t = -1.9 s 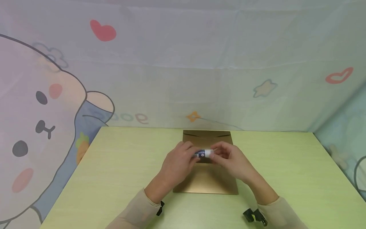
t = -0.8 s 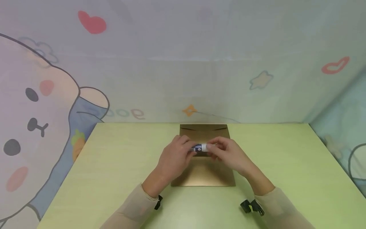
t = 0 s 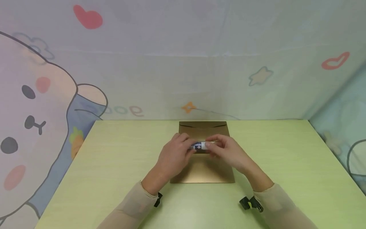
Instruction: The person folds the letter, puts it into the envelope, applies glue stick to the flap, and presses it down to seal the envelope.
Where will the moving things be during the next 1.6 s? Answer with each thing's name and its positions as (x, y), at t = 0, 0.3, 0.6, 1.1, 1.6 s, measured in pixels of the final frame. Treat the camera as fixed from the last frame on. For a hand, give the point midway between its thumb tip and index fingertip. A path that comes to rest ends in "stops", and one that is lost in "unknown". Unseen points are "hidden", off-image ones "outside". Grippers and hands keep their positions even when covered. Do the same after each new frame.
blue and white glue stick: (197, 146) (196, 146) (194, 144) (191, 140) (190, 140)
translucent glue stick cap: (205, 146) (207, 145) (215, 140) (250, 133) (259, 140)
left hand: (194, 145) (193, 145) (192, 144) (191, 139) (189, 137)
right hand: (203, 142) (203, 142) (210, 138) (242, 132) (252, 137)

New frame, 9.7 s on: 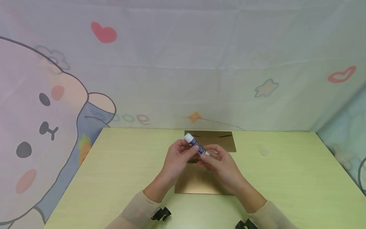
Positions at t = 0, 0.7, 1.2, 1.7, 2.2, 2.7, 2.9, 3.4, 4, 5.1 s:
blue and white glue stick: (197, 145) (202, 144) (224, 144) (233, 154) (224, 161) (216, 167) (212, 166) (198, 167) (212, 166) (197, 167)
left hand: (194, 144) (194, 143) (190, 154) (186, 170) (186, 171) stops
right hand: (199, 150) (205, 146) (226, 142) (232, 151) (221, 157) (211, 163) (207, 163) (194, 163) (208, 164) (194, 163)

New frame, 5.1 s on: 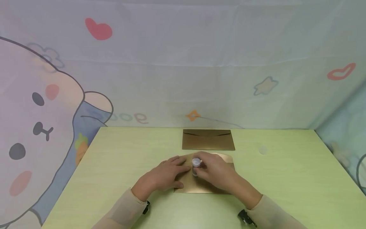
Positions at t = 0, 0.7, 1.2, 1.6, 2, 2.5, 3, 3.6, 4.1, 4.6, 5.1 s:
blue and white glue stick: (196, 167) (216, 167) (222, 152) (221, 140) (213, 136) (205, 137) (200, 134) (202, 137) stops
left hand: (186, 172) (186, 172) (186, 172) (188, 161) (200, 142) (203, 134) (197, 131) stops
right hand: (193, 163) (212, 165) (221, 147) (224, 137) (216, 136) (209, 139) (208, 140) (206, 143) stops

